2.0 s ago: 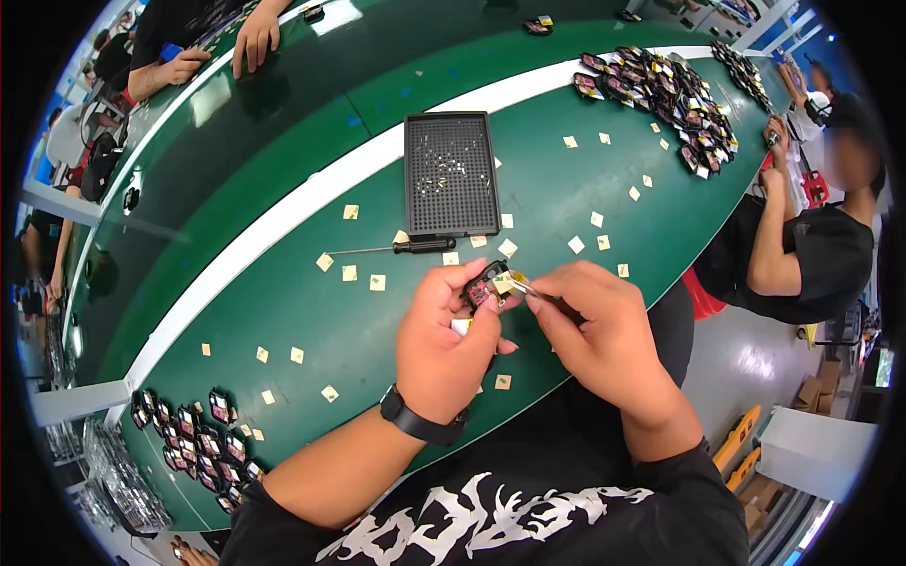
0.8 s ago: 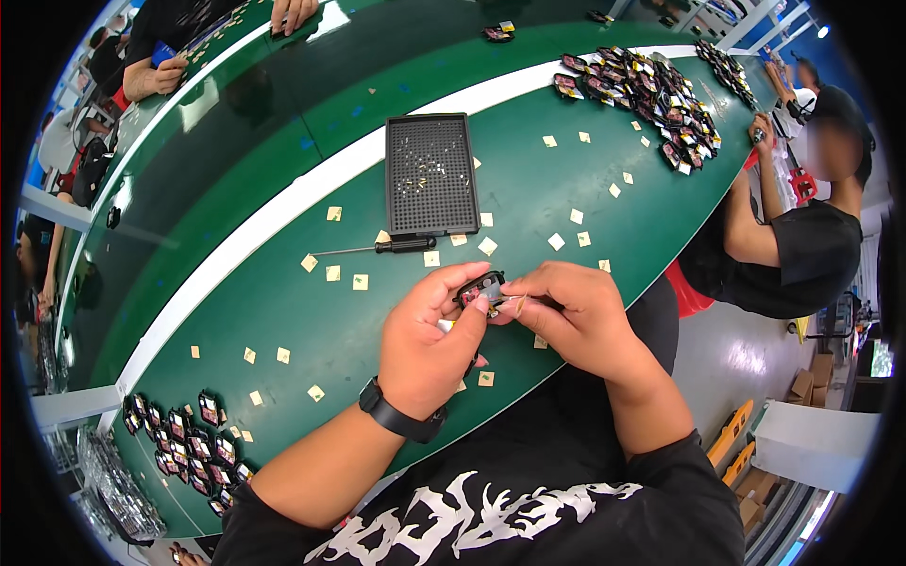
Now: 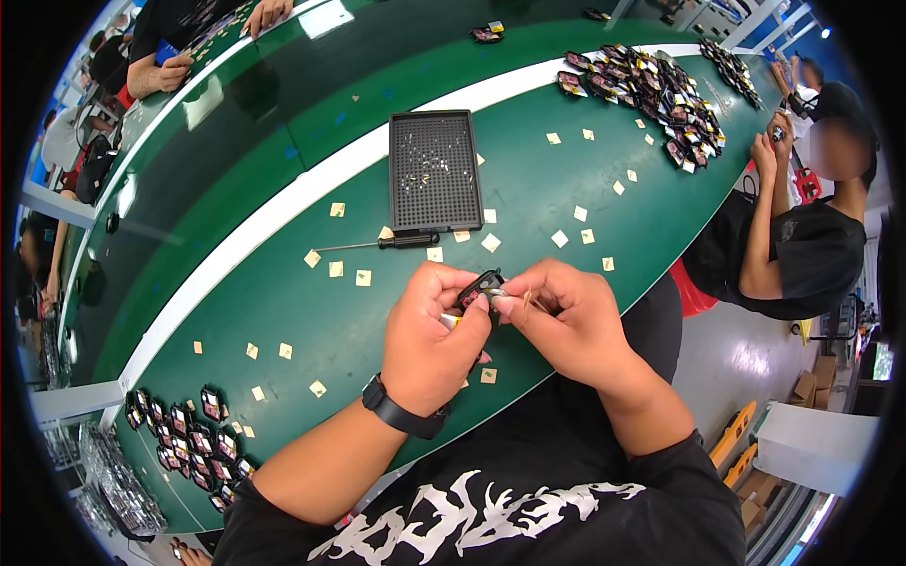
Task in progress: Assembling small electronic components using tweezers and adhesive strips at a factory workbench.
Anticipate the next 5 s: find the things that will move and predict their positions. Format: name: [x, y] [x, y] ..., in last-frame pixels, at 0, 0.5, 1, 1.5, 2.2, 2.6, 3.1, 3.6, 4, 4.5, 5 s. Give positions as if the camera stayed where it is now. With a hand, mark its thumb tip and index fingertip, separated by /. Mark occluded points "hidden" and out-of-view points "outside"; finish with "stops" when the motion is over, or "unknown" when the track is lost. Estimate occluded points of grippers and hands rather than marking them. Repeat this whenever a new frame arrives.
metal tweezers: [538, 301] [547, 280] [546, 272] [518, 289] [524, 279] [533, 279] [545, 280] hidden hidden hidden hidden
black smartwatch casing with circuit board: [480, 291] [483, 285] [491, 294] [476, 303] [488, 300] [486, 307] [257, 341] [212, 364] [187, 378] stops
black smartwatch casing with circuit board: hidden hidden hidden hidden hidden hidden hidden hidden [451, 304] [483, 290] [453, 283]
left hand: [484, 300]/[474, 284] [484, 301]/[478, 283] [499, 308]/[498, 281] [487, 315]/[488, 299] [482, 322]/[497, 283] [497, 324]/[509, 285] [261, 352]/[248, 339] [181, 388]/[165, 374] [466, 329]/[475, 273] [495, 304]/[497, 278] [462, 299]/[459, 255]
right hand: [507, 304]/[508, 300] [499, 292]/[500, 294] [505, 292]/[506, 284] [496, 312]/[497, 306] [503, 297]/[509, 298] [507, 309]/[516, 301] [523, 309]/[522, 295] [513, 311]/[511, 305] [520, 274]/[527, 303] [571, 241]/[572, 279] [528, 287]/[521, 269]

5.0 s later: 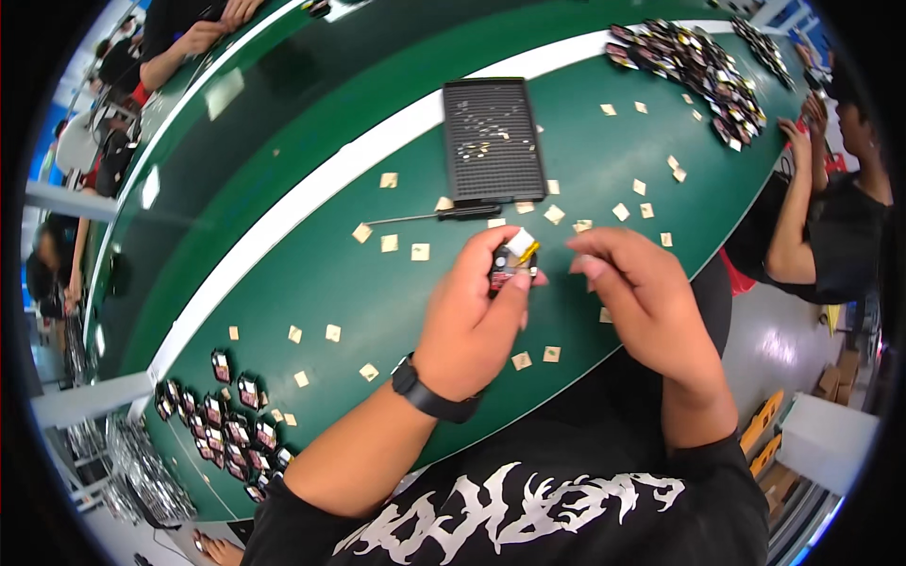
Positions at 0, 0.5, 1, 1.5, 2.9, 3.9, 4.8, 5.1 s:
metal tweezers: hidden [557, 289] [572, 285] [588, 268] [578, 272] [667, 170] [598, 296] [618, 332]
black smartwatch casing with circuit board: [512, 262] [525, 279] [517, 282] [525, 287] [534, 298] [538, 296] [513, 270] [529, 280]
black smartwatch casing with circuit board: hidden hidden hidden hidden [650, 160] [649, 162] [557, 293] [560, 291]
left hand: [522, 278]/[517, 233] [517, 296]/[520, 240] [519, 303]/[524, 253] [522, 305]/[526, 244] [524, 320]/[542, 249] [501, 331]/[545, 268] [487, 283]/[509, 237] [504, 287]/[527, 249]
right hand: [591, 267]/[584, 247] [564, 300]/[575, 293] [569, 292]/[571, 283] [554, 298]/[553, 293] [537, 300]/[552, 286] [639, 167]/[662, 150] [587, 321]/[588, 285] [583, 350]/[627, 312]

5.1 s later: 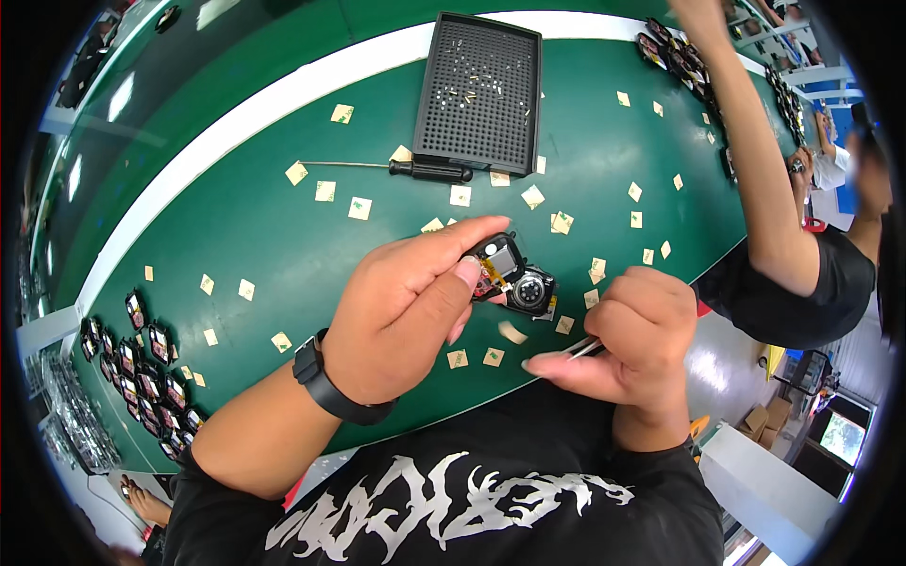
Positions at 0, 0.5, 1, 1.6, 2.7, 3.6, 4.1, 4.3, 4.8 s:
metal tweezers: [583, 348] [551, 301] [520, 317] [517, 320] [518, 320] [537, 310] [528, 320] [523, 317] [514, 319]
black smartwatch casing with circuit board: [494, 265] [503, 276] [507, 289] [509, 291] [509, 292] [497, 280] [502, 284] [506, 288] [506, 294]
left hand: [462, 267]/[498, 225] [478, 272]/[517, 238] [488, 276]/[521, 254] [490, 278]/[521, 260] [496, 279]/[523, 262] [491, 297]/[517, 244] [465, 307]/[518, 246] [463, 310]/[521, 249] [462, 308]/[526, 249]
right hand: [539, 359]/[599, 329] [579, 309]/[584, 292] [560, 314]/[557, 301] [561, 320]/[555, 307] [557, 327]/[555, 313] [580, 326]/[578, 302] [568, 336]/[565, 310] [566, 333]/[563, 308] [558, 337]/[557, 316]

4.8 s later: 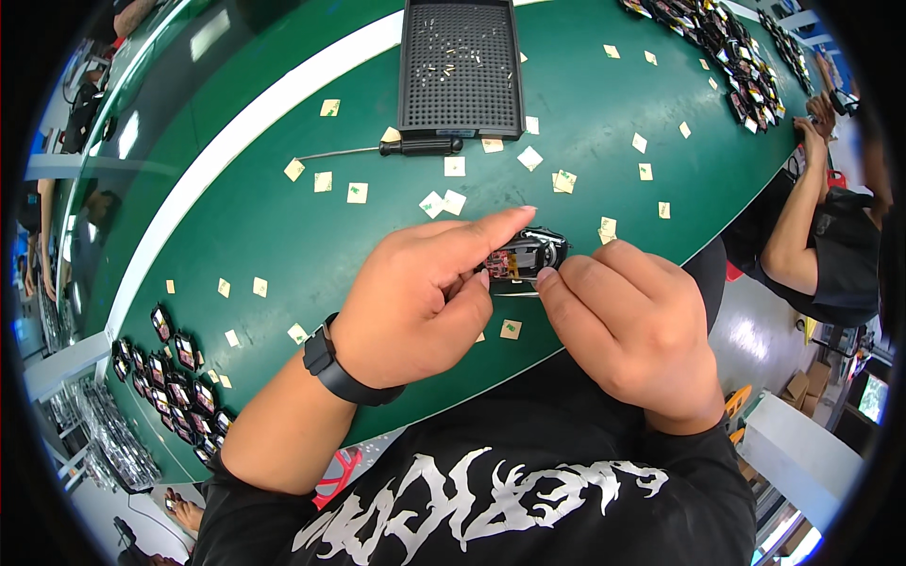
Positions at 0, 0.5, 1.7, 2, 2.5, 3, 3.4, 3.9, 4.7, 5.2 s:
metal tweezers: [524, 287] [537, 277] [528, 286] [583, 271] [551, 290] [522, 285] [535, 287] [525, 285] stops
left hand: [470, 282]/[527, 213] [473, 281]/[528, 209] [486, 286]/[532, 220] [495, 278]/[520, 223] [465, 283]/[517, 214] stops
right hand: [574, 302]/[567, 278] [584, 289]/[578, 269] [578, 293]/[574, 279] [614, 279]/[616, 257] [585, 295]/[584, 275] [570, 291]/[564, 275] [582, 292]/[578, 278] [568, 288]/[565, 275] [574, 292]/[574, 284] [569, 295]/[569, 283]

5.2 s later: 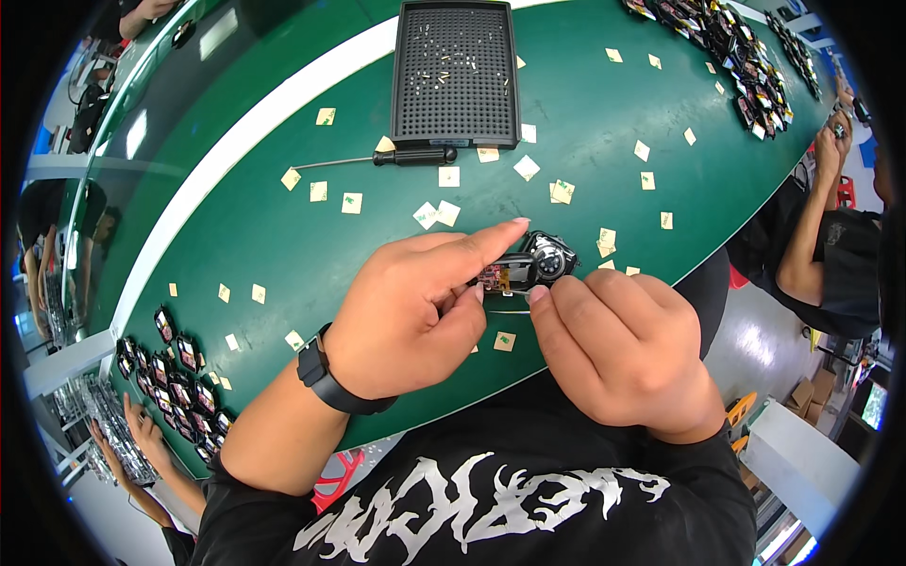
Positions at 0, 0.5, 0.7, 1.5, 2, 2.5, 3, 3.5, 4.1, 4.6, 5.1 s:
metal tweezers: [517, 303] [516, 304] [514, 303] [563, 289] [597, 217] [568, 248] [579, 271] [591, 298] [557, 304] [567, 257] [513, 250]
black smartwatch casing with circuit board: [505, 275] [506, 275] [504, 275] [501, 268] [479, 261] [165, 380] hidden hidden hidden hidden hidden
black smartwatch casing with circuit board: [549, 259] [549, 259] [549, 259] [549, 259] [547, 247] [542, 239] [548, 268] [552, 291] [499, 256] [487, 224] [483, 233]
left hand: [459, 292]/[520, 227] [460, 293]/[520, 224] [462, 293]/[523, 224] [478, 289]/[519, 227] [475, 275]/[472, 227] [173, 377]/[165, 376] [169, 342]/[148, 331] [541, 302]/[554, 255] [516, 289]/[509, 194] [482, 239]/[488, 178] [478, 248]/[489, 196]
right hand: [564, 308]/[563, 297] [564, 309]/[561, 299] [561, 307]/[558, 295] [593, 294]/[596, 277] [563, 268]/[586, 198] [541, 274]/[562, 224] [541, 308]/[566, 251] [575, 331]/[589, 273] [557, 293]/[557, 267] [535, 263]/[565, 264] [536, 272]/[548, 268]

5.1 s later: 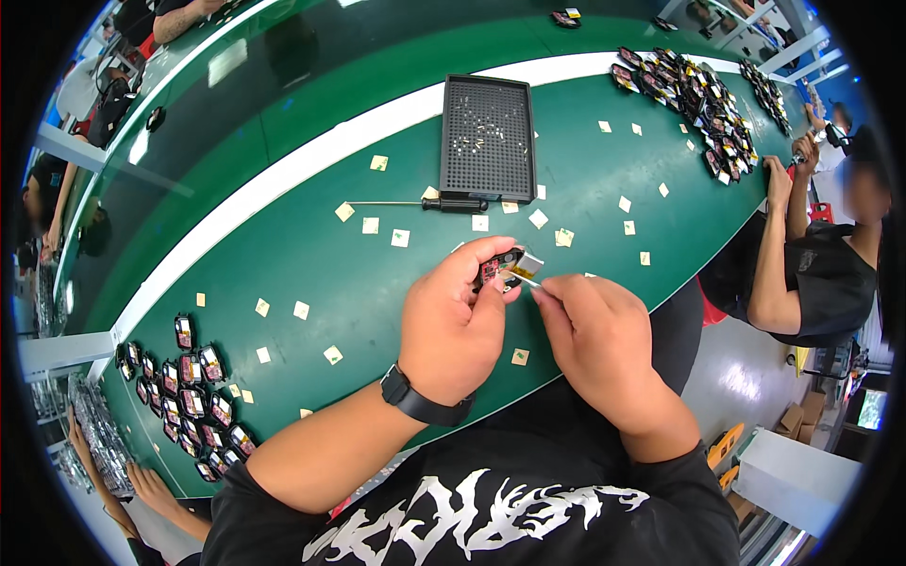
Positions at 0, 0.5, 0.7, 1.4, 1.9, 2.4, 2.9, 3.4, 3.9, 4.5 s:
metal tweezers: [528, 282] [563, 284] [584, 285] [577, 280] [574, 287] [577, 256] [580, 265] [573, 281] [581, 281] [573, 302]
black smartwatch casing with circuit board: [501, 270] [500, 259] [506, 262] [506, 274] [512, 271] [515, 278] [521, 275] [518, 290] [529, 296] [518, 281]
left hand: [500, 280]/[509, 240] [499, 266]/[510, 232] [503, 266]/[516, 236] [502, 277]/[510, 253] [512, 288]/[519, 249] [513, 298]/[523, 257] [519, 297]/[527, 241] [520, 304]/[528, 269] [512, 312]/[537, 262] [501, 304]/[520, 248]
right hand: [545, 299]/[556, 295] [548, 287]/[560, 275] [553, 291]/[563, 275] [531, 285]/[535, 286] [527, 282]/[523, 277] [523, 281]/[544, 263] [534, 280]/[532, 263] [543, 298]/[533, 286] [557, 295]/[547, 280] [567, 324]/[592, 295]

